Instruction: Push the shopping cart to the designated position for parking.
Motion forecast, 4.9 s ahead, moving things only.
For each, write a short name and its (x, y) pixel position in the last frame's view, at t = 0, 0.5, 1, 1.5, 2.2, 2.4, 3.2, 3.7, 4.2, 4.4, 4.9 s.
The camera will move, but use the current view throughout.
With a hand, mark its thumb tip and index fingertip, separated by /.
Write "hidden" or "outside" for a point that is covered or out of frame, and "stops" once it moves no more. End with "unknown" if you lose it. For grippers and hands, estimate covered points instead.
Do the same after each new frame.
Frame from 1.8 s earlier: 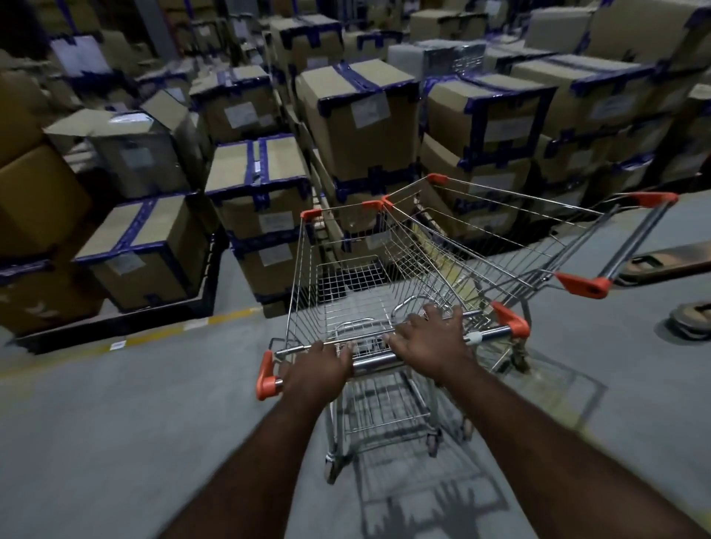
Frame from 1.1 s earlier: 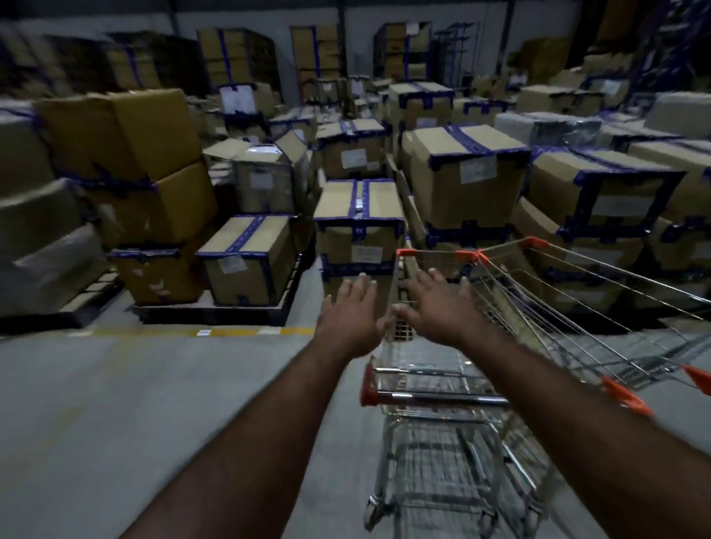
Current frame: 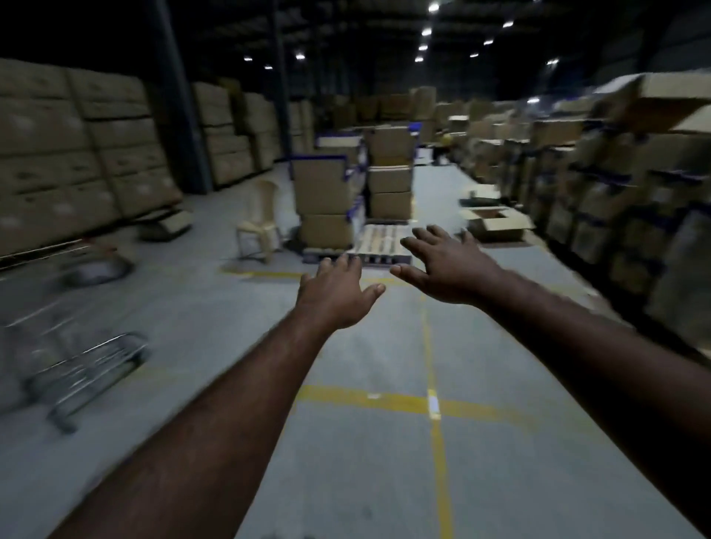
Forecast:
metal shopping cart with white handle label: (61, 322) (61, 322) (61, 322) (61, 322) (61, 322) (61, 322) outside outside outside outside outside
left hand: (382, 282)/(356, 256) (227, 257)/(196, 245) (111, 257)/(72, 250) outside outside outside outside outside outside outside outside
right hand: (391, 265)/(402, 241) (240, 237)/(241, 218) (127, 240)/(126, 219) outside outside outside outside outside outside outside outside

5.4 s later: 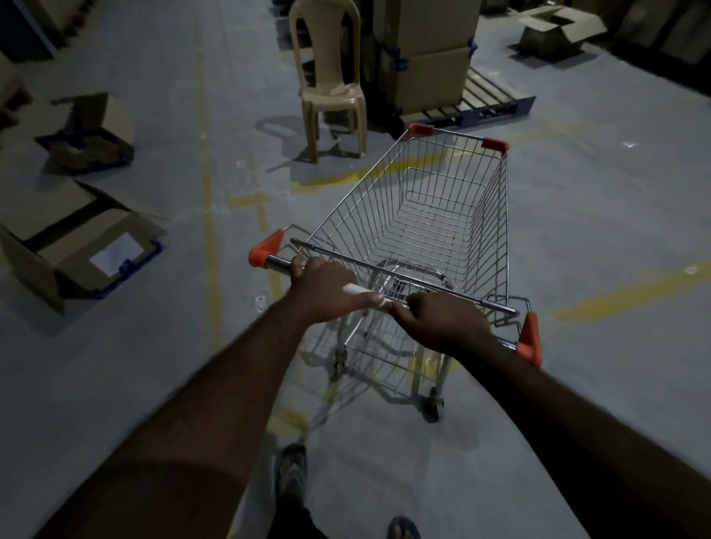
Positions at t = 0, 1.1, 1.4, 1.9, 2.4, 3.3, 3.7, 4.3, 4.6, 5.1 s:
metal shopping cart with white handle label: (420, 253) (534, 254) (560, 248) (604, 232) (645, 240) outside outside outside outside outside
left hand: (382, 295)/(353, 298) (448, 173)/(430, 190) (485, 159)/(465, 173) (534, 134)/(518, 147) (580, 123)/(566, 135) outside outside outside outside outside
right hand: (383, 303)/(419, 322) (440, 189)/(449, 217) (474, 166)/(481, 196) (525, 131)/(527, 171) (571, 121)/(570, 155) outside outside outside outside outside

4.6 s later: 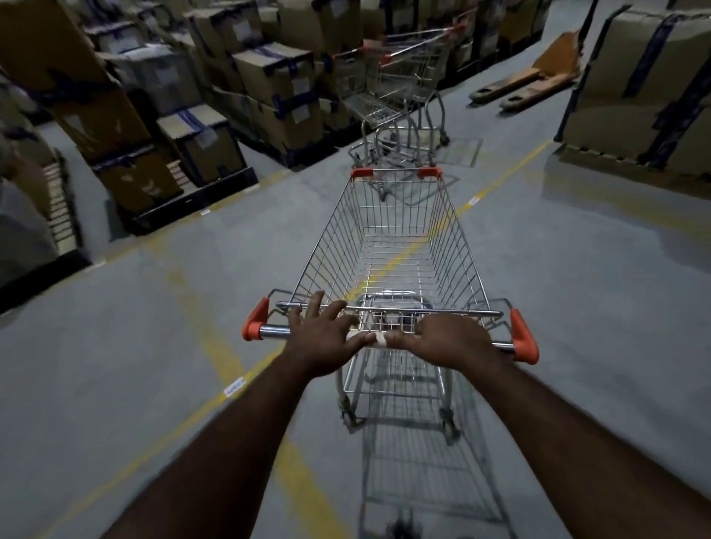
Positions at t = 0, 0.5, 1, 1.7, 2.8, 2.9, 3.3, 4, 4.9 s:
metal shopping cart with white handle label: (394, 280) (390, 196) (376, 135) (374, 90) (319, 67) (319, 65) (318, 58) (317, 53) (314, 46)
left hand: (372, 333)/(357, 320) (378, 234)/(366, 236) (375, 173)/(366, 173) (371, 115)/(360, 124) (325, 89)/(319, 97) (325, 87)/(319, 94) (325, 78)/(318, 86) (328, 69)/(321, 80) (332, 53)/(327, 58)
right hand: (381, 338)/(421, 347) (385, 232)/(417, 250) (385, 162)/(412, 176) (380, 114)/(399, 118) (332, 81)/(348, 92) (331, 78)/(347, 89) (331, 67)/(345, 79) (332, 59)/(343, 74) (337, 50)/(342, 50)

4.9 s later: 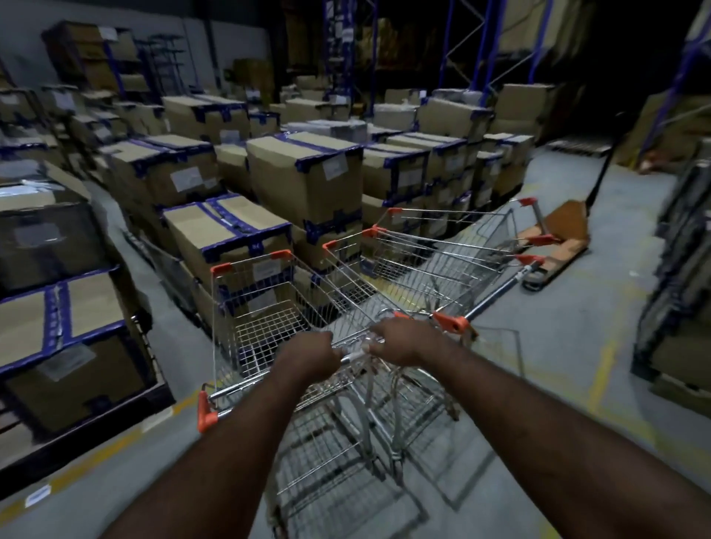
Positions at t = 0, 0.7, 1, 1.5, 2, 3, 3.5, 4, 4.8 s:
metal shopping cart with white handle label: (300, 350) outside stops
left hand: (346, 347)/(329, 342) outside/(691, 383) outside unknown
right hand: (363, 344)/(371, 329) outside unknown

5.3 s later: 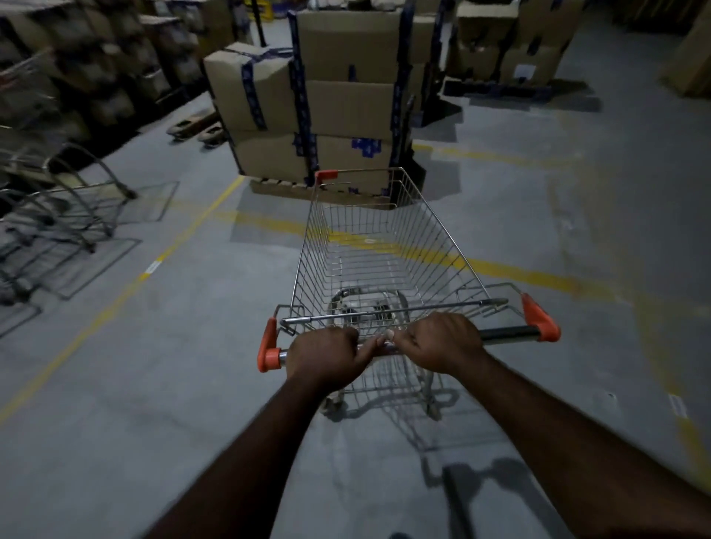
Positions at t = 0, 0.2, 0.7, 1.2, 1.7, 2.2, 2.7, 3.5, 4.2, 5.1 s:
metal shopping cart missing one orange corner: (375, 278) (359, 280) (303, 285) (223, 315) (126, 340) (6, 373) outside outside outside outside
left hand: (382, 337)/(345, 351) (369, 339)/(334, 358) (327, 342)/(292, 371) (244, 369)/(216, 402) (117, 400)/(97, 444) outside outside outside outside outside
right hand: (388, 330)/(412, 333) (376, 331)/(402, 334) (331, 335)/(347, 327) (246, 360)/(278, 344) (120, 392)/(164, 370) outside/(44, 392) outside outside outside outside

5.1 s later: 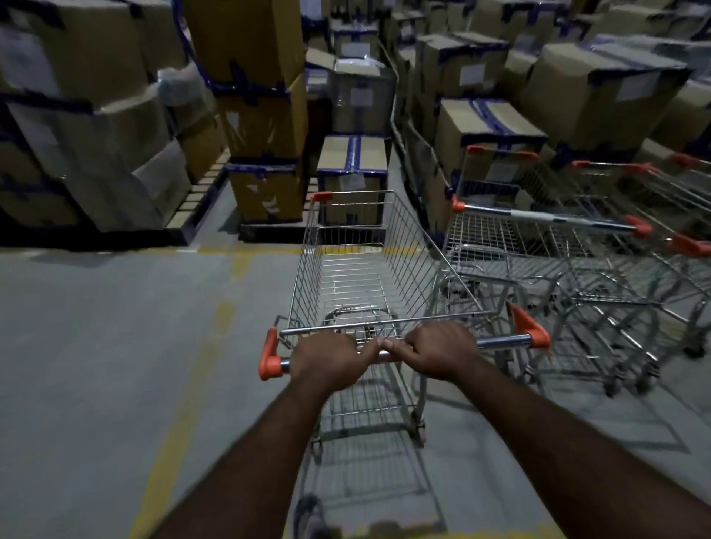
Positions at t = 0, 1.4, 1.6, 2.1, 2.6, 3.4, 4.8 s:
metal shopping cart missing one orange corner: (369, 295) (353, 182) (354, 179) (368, 181) (381, 195) hidden hidden
left hand: (383, 342)/(343, 357) (358, 220)/(333, 245) (358, 218)/(332, 245) (351, 218)/(333, 241) (302, 221)/(288, 225) unknown
right hand: (383, 343)/(418, 350) (358, 221)/(384, 234) (357, 217)/(382, 235) (358, 216)/(373, 240) (311, 221)/(314, 222) unknown

